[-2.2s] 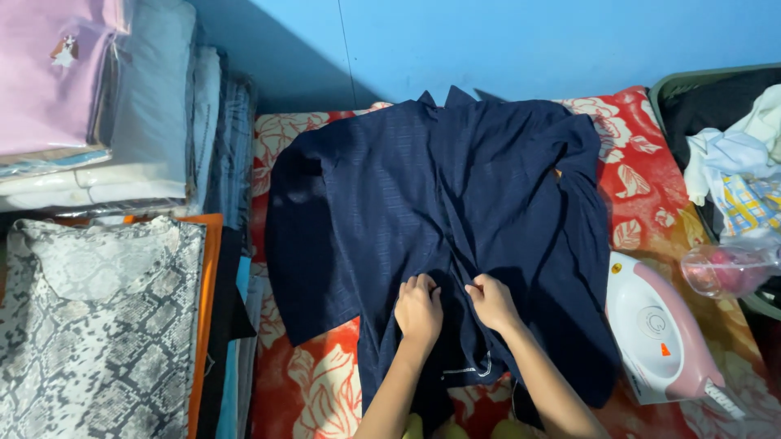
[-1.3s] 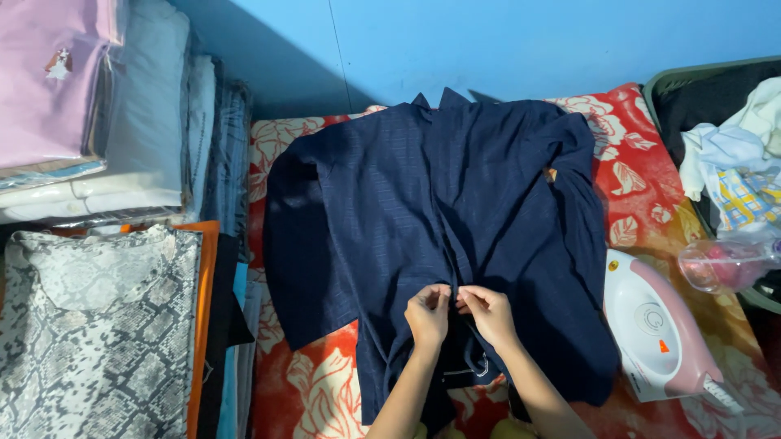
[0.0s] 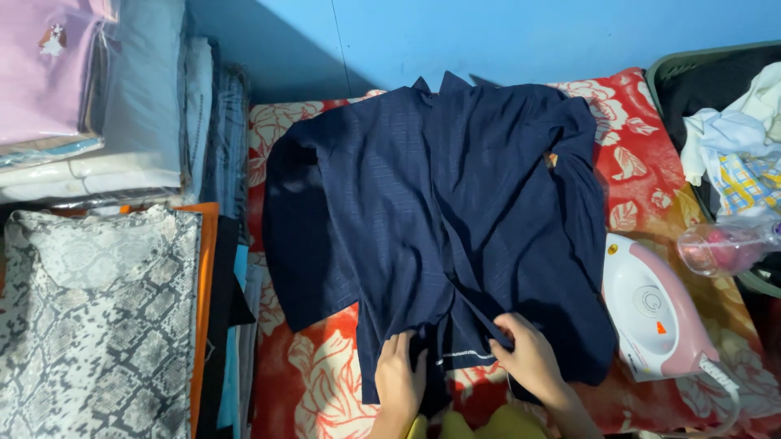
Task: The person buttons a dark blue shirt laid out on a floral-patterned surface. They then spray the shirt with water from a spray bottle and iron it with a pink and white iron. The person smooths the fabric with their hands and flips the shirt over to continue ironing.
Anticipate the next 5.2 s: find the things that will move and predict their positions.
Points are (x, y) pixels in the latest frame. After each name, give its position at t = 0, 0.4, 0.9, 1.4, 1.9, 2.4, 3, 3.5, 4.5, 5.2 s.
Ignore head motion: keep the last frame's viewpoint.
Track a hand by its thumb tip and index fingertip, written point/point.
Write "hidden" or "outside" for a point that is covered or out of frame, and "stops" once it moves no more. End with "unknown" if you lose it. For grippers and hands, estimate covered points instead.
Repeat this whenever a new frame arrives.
dark blue long-sleeved shirt: (451, 229) (454, 236) (451, 237) (460, 243) (456, 242) (458, 240) (453, 241) (459, 237) (453, 243) (463, 253)
pink and white iron: (654, 307) (654, 307) (654, 307) (654, 307) (654, 307) (654, 307) (654, 307) (649, 311) (687, 327) (687, 327)
left hand: (423, 355)/(416, 334) (438, 361)/(431, 355) (446, 349)/(447, 346) (455, 340)/(461, 339) (452, 328)/(455, 326) (456, 326)/(461, 327) (450, 331)/(450, 334) (386, 354)/(388, 349) (355, 389)/(339, 350) unknown
right hand: (494, 344)/(497, 326) (491, 342)/(496, 327) (479, 343)/(480, 347) (472, 346)/(474, 340) (478, 331)/(467, 327) (468, 333)/(464, 328) (465, 337)/(462, 336) (674, 323)/(678, 279) (632, 340)/(640, 341) (700, 373)/(723, 375)

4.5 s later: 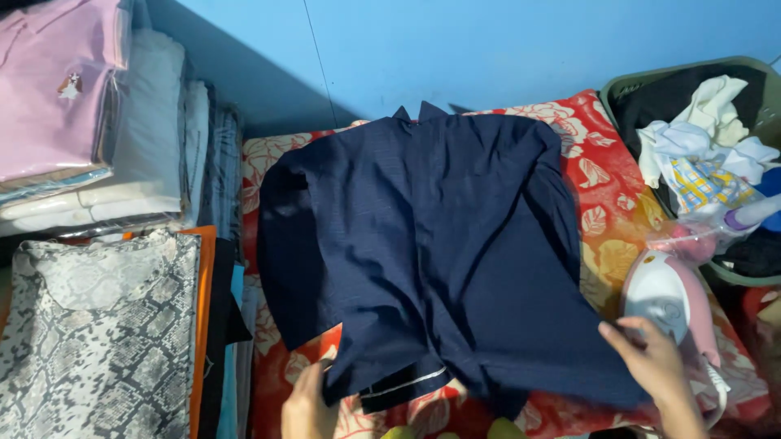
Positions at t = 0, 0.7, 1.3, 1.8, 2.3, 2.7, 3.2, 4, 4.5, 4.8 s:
dark blue long-sleeved shirt: (433, 250) (449, 265) (440, 269) (437, 324) (426, 298) (438, 231) (437, 233) (444, 249) (443, 250) (441, 256)
right hand: (609, 330)/(618, 331) (681, 360)/(703, 361) (579, 312)/(593, 301) (576, 299)/(577, 271) (507, 212)/(512, 201) (609, 128)/(619, 136) (531, 262)/(559, 241) (692, 351)/(700, 305) (443, 365)/(430, 355) (518, 373)/(507, 358)

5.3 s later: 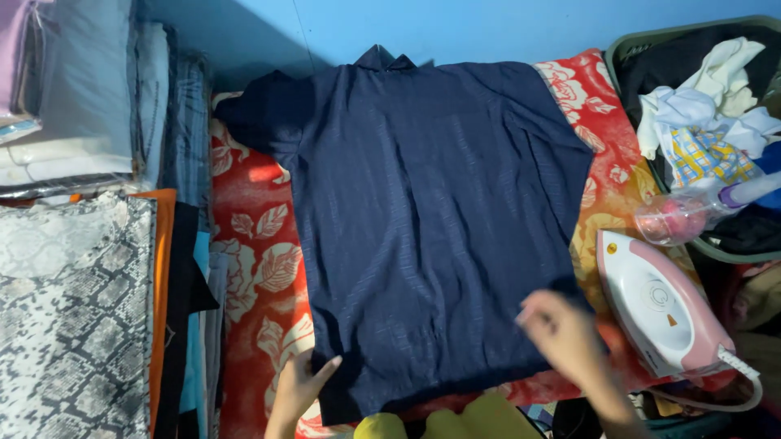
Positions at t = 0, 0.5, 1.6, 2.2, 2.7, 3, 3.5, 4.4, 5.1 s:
dark blue long-sleeved shirt: (427, 219) (429, 219) (410, 195) (406, 177) (415, 162) (424, 164) (431, 193) (421, 206) (419, 198)
left hand: (335, 362)/(327, 371) (319, 381)/(311, 361) (272, 143)/(250, 155) (244, 79)/(236, 81) (363, 226)/(332, 190) (416, 274)/(400, 228) (428, 325)/(437, 291) (446, 330)/(443, 325) (445, 302)/(443, 277)
right hand: (528, 322)/(526, 316) (599, 334)/(603, 306) (572, 91)/(598, 81) (544, 42)/(543, 45) (526, 170)/(548, 144) (450, 318)/(438, 274) (466, 304)/(470, 263) (471, 320)/(467, 299) (520, 299)/(553, 262)

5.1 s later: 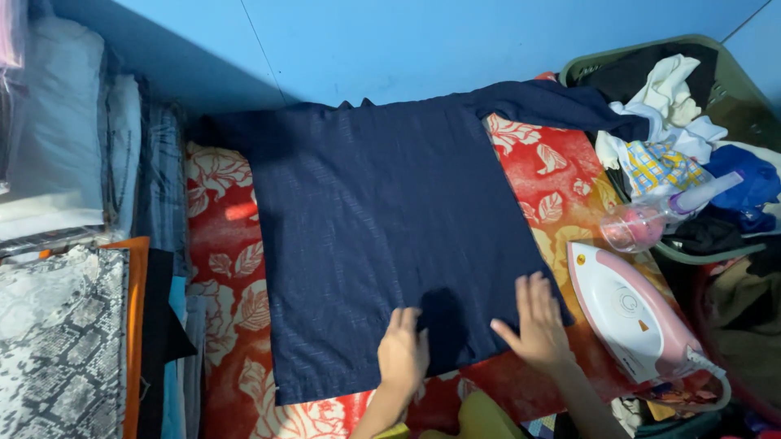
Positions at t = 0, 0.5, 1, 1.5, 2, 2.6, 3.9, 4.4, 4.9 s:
clear pink spray bottle with purple nozzle: (657, 218) (657, 218) (464, 215) (464, 250) (495, 341) (571, 353) (548, 400) (506, 333) (637, 206)
left hand: (424, 338)/(420, 311) (469, 345)/(458, 304) (467, 341)/(455, 303) (463, 342)/(452, 308) (283, 350)/(278, 339) (259, 363)/(254, 354) (261, 358)/(256, 352) stops
right hand: (499, 325)/(526, 286) (673, 186)/(752, 181) (434, 174)/(440, 169) (420, 214)/(429, 213) (457, 326)/(459, 323) (561, 318)/(554, 311) (535, 369)/(525, 362) (494, 309)/(488, 298) (663, 174)/(674, 167)

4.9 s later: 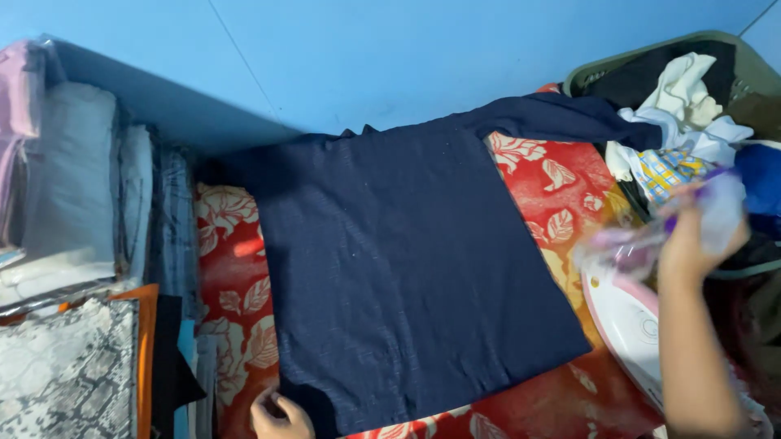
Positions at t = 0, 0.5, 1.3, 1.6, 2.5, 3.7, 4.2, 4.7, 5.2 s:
pink and white iron: (637, 335) (637, 335) (462, 318) (457, 339) (487, 398) (528, 331) (577, 350) (579, 362) (469, 347)
clear pink spray bottle with purple nozzle: (653, 238) (658, 221) (657, 233) stops
left hand: (275, 398)/(272, 395) (276, 395)/(272, 393) (410, 344)/(397, 316) (404, 344)/(392, 317) (379, 346)/(365, 317) (445, 339)/(427, 308) (443, 340)/(426, 310) (436, 345)/(421, 315) (432, 344)/(422, 317)
right hand: (677, 205)/(689, 198) (636, 235)/(723, 204) (458, 295)/(454, 263) (448, 312)/(442, 283) (479, 384)/(465, 354) (524, 308)/(523, 283) (570, 324)/(575, 300) (590, 346)/(592, 304) (455, 323)/(448, 295)

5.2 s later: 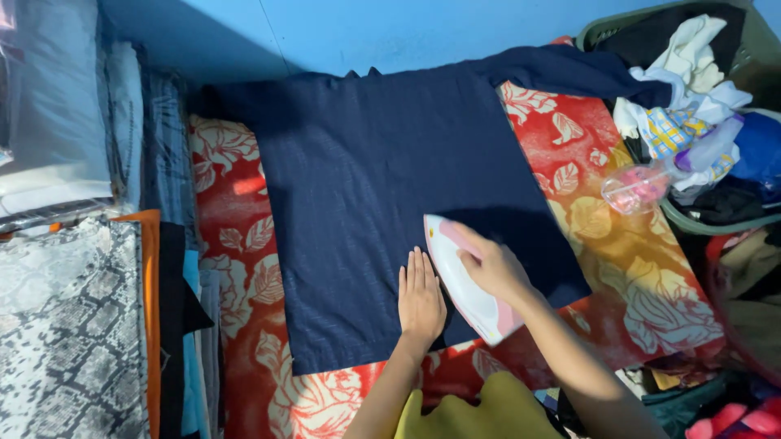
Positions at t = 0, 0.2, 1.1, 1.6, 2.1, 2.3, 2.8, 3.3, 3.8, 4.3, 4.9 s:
pink and white iron: (476, 278) (478, 282) (443, 193) (496, 290) (476, 199) (479, 193) (547, 248) (542, 262) (533, 266) (343, 213) (320, 219)
left hand: (436, 280)/(426, 254) (437, 279)/(427, 253) (437, 281)/(422, 254) (442, 284)/(425, 253) (448, 285)/(434, 254) (446, 285)/(433, 254) (449, 285)/(435, 254) (440, 285)/(423, 256) (418, 285)/(394, 256) (326, 309)/(282, 293) (323, 313)/(278, 296)
right hand: (462, 257)/(455, 231) (467, 261)/(463, 239) (435, 163)/(431, 142) (488, 268)/(482, 237) (473, 170)/(471, 151) (477, 166)/(474, 145) (547, 223)/(548, 199) (547, 252)/(543, 225) (524, 247)/(542, 225) (344, 207)/(314, 191) (314, 208)/(307, 201)

